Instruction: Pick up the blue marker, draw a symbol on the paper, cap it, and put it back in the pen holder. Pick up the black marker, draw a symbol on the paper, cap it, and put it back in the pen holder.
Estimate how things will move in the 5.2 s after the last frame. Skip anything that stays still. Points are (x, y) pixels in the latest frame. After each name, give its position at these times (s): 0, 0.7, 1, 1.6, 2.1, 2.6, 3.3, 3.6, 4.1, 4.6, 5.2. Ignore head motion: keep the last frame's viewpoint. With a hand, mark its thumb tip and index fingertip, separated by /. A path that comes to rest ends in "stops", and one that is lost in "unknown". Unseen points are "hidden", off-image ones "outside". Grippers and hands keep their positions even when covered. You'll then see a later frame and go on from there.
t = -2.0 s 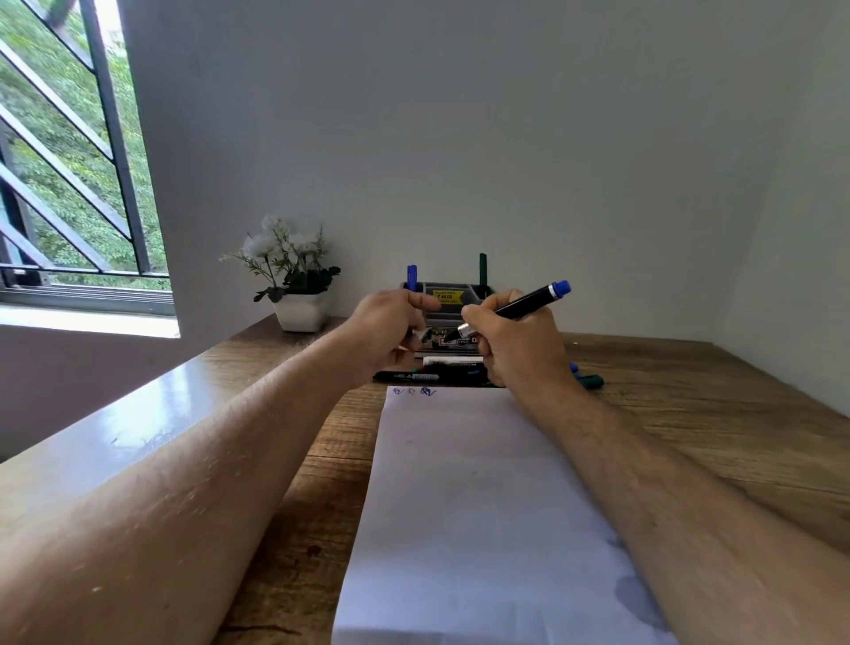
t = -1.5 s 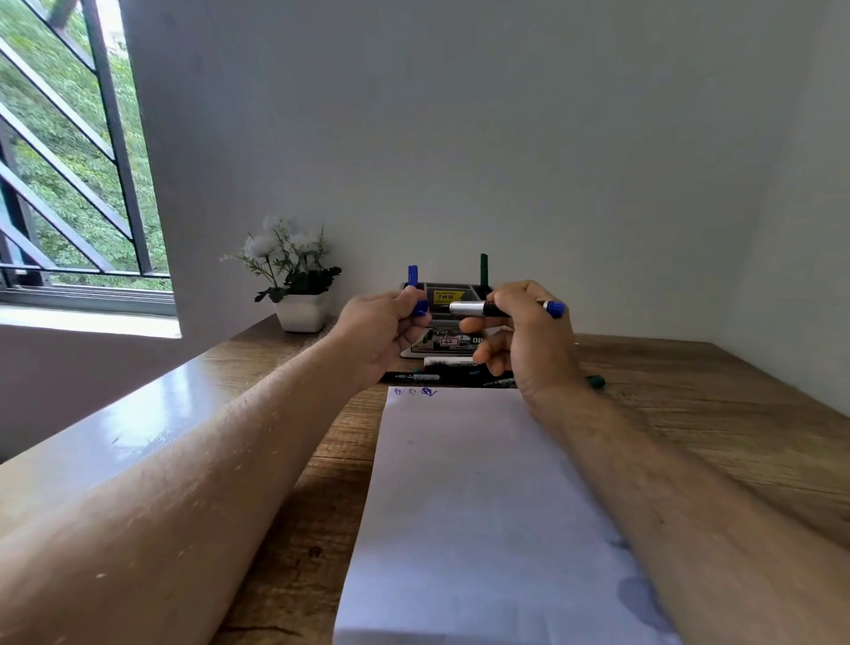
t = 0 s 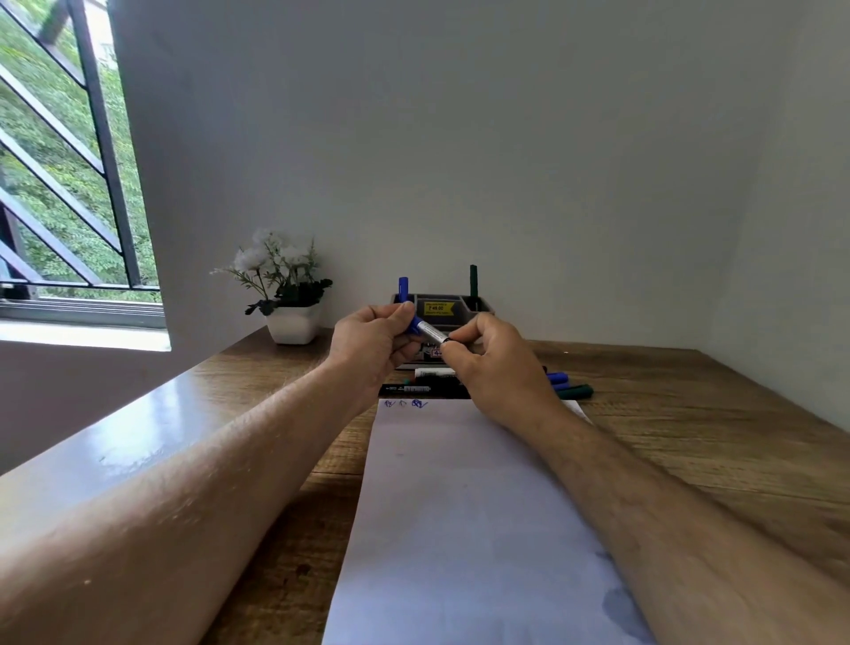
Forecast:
thick blue-capped marker with white and black barrel: (440, 336) (417, 309) (404, 235) (436, 254) (428, 265) (417, 279) stops
black marker with teal end: (417, 390) (417, 390) (417, 390) (417, 390) (417, 390) (417, 390) (450, 383) (438, 323) (466, 302) (472, 309) (484, 309)
left hand: (411, 307)/(410, 312) (412, 287)/(384, 256) (409, 218)/(390, 173) (432, 265)/(439, 232) (439, 272)/(454, 252) (431, 370)/(438, 362) (448, 366)/(442, 367) (451, 295)/(448, 307) (434, 275)/(440, 289) (427, 283)/(440, 280) (389, 262)/(408, 249)
right hand: (445, 340)/(449, 340) (463, 310)/(457, 333) (453, 316)/(461, 358) (451, 321)/(459, 361) (476, 370)/(460, 355) (481, 381)/(464, 368) (491, 352)/(478, 341) (478, 292)/(466, 302) (471, 312)/(456, 300) (456, 300)/(463, 311) (487, 313)/(480, 299)

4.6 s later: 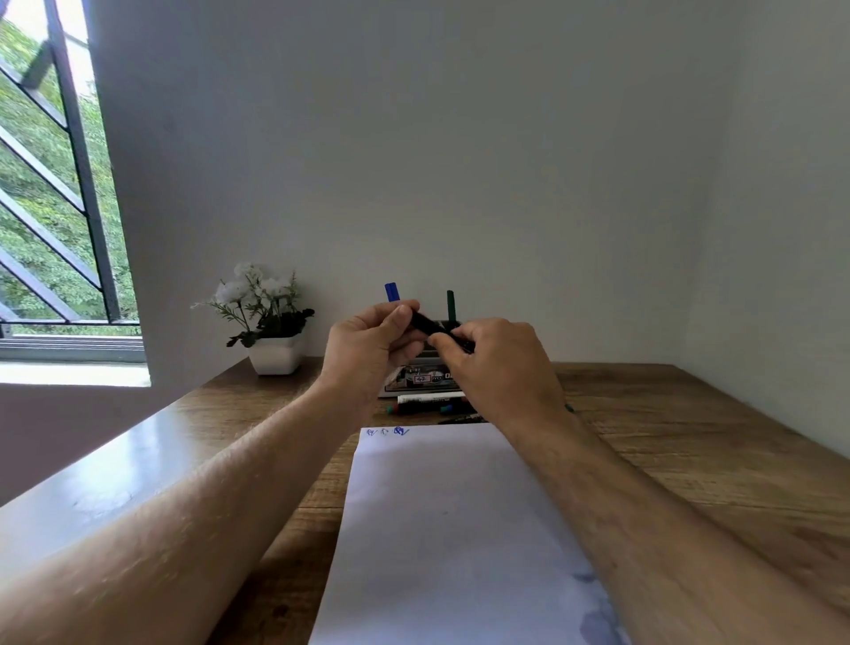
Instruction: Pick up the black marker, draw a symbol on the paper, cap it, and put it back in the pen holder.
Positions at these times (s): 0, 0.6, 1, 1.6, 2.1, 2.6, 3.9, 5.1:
black marker with teal end: (448, 336) (460, 335) (462, 337) (468, 385) (456, 396) (455, 397) (457, 393) (469, 353)
left hand: (404, 312)/(417, 308) (367, 293)/(384, 280) (410, 361)/(420, 363) (397, 439)/(413, 434) (386, 431)/(414, 436) (388, 431)/(414, 438) (388, 432)/(417, 435) (389, 335)/(400, 332)
right hand: (432, 328)/(441, 337) (464, 339)/(457, 325) (454, 362)/(442, 352) (424, 400)/(424, 408) (417, 409)/(428, 416) (415, 411)/(425, 417) (417, 408)/(430, 420) (459, 337)/(450, 343)

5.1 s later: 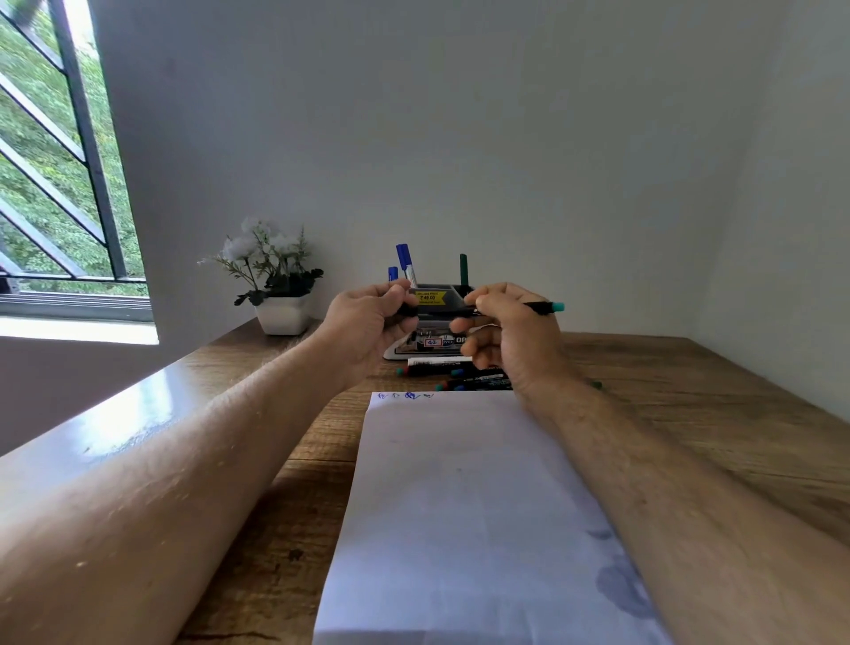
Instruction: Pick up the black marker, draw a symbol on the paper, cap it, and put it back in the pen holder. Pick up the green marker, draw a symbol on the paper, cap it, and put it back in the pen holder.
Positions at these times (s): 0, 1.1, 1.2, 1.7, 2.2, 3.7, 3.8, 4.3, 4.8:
black marker with teal end: (489, 310) (444, 317) (435, 317) (433, 321) (430, 317) hidden hidden (402, 277) (402, 277)
left hand: (401, 294)/(414, 292) (384, 284)/(392, 294) (380, 281)/(387, 290) (395, 282)/(392, 287) (424, 303)/(407, 288) (411, 251)/(428, 211) (428, 269)/(455, 232) (430, 347)/(457, 328) (422, 332)/(444, 322)
right hand: (476, 296)/(466, 303) (445, 302)/(423, 296) (442, 316)/(424, 298) (434, 323)/(443, 328) (435, 318)/(440, 329) (481, 334)/(468, 336) (492, 342)/(474, 344) (504, 372)/(487, 359) (484, 375)/(482, 368)

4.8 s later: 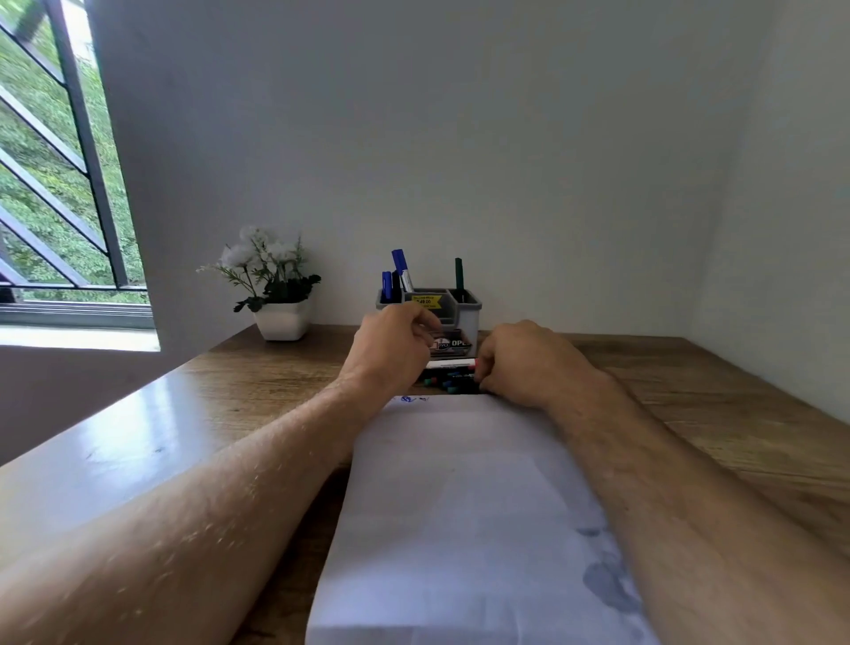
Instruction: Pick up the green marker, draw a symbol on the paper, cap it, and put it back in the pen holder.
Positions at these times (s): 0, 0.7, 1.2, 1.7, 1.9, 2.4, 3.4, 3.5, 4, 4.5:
green-capped marker with black barrel: hidden (467, 317) (462, 298) (456, 338) (455, 317) (467, 294) (489, 334) (494, 335) (479, 352) (477, 354)
left hand: (417, 336)/(439, 325) (403, 282)/(424, 280) (404, 281)/(426, 288) (411, 271)/(431, 280) (412, 278)/(434, 282) (411, 269)/(435, 268) (416, 411)/(436, 393) (422, 414)/(439, 393) (424, 417)/(433, 396) (423, 415)/(433, 397)
right hand: (479, 378)/(477, 370) (457, 295)/(461, 292) (471, 291)/(487, 290) (434, 313)/(430, 319) (441, 310)/(438, 319) (441, 291)/(456, 317) (452, 320)/(449, 353) (452, 341)/(448, 355) (443, 376)/(455, 376) (436, 371)/(450, 376)

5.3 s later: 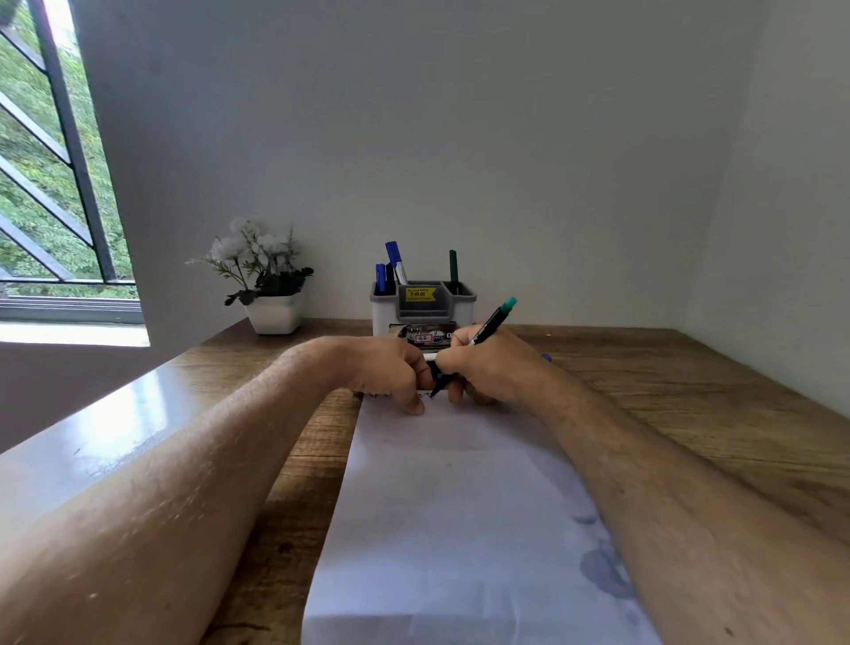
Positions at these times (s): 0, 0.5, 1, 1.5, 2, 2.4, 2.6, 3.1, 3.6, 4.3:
green-capped marker with black barrel: (477, 342) (486, 330) (502, 305) (477, 303) (465, 294) (439, 307) (443, 309) (441, 314) (438, 312) (451, 233)
left hand: (418, 409)/(432, 389) (419, 406)/(429, 392) (393, 299)/(415, 294) (389, 290)/(400, 291) (381, 283)/(390, 285) (381, 268)/(379, 269) (386, 267)/(382, 274) (394, 277)/(391, 281) (433, 298)/(406, 263) (446, 219)/(444, 180)
right hand: (435, 363)/(451, 366) (446, 350)/(459, 357) (452, 309)/(469, 312) (472, 287)/(466, 297) (452, 296)/(446, 292) (440, 311)/(441, 302) (440, 310)/(448, 312) (443, 311)/(448, 322) (444, 314)/(452, 330) (471, 305)/(473, 320)

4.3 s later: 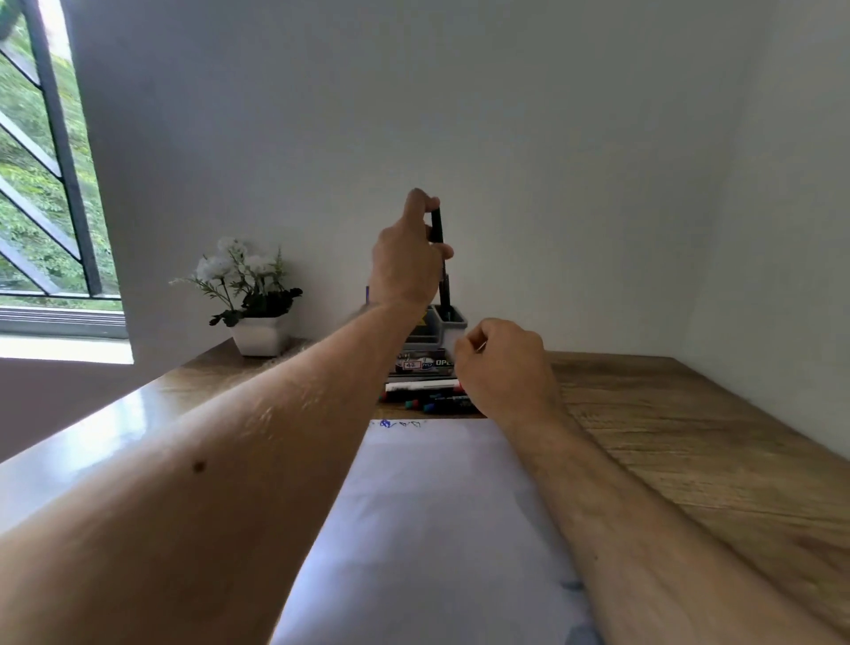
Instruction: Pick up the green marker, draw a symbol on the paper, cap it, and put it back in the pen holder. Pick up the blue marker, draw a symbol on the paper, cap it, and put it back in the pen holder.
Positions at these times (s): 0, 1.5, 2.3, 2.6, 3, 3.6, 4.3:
green-capped marker with black barrel: (441, 259) (436, 301) stops
slim blue-capped marker with black barrel: (452, 406) (434, 414) (467, 320) (456, 319) (421, 341) (428, 345) (459, 321)
left hand: (436, 245)/(434, 205) (424, 361)/(428, 337) (402, 297)/(426, 322) (402, 300)/(415, 309) (360, 280)/(386, 277) (404, 294)/(411, 313) (333, 289)/(355, 284)
right hand: (460, 335)/(462, 350) (454, 408)/(441, 401) (503, 289)/(497, 290) (482, 308)/(492, 303) (444, 344)/(434, 353) (427, 323)/(416, 359) (461, 305)/(448, 328)

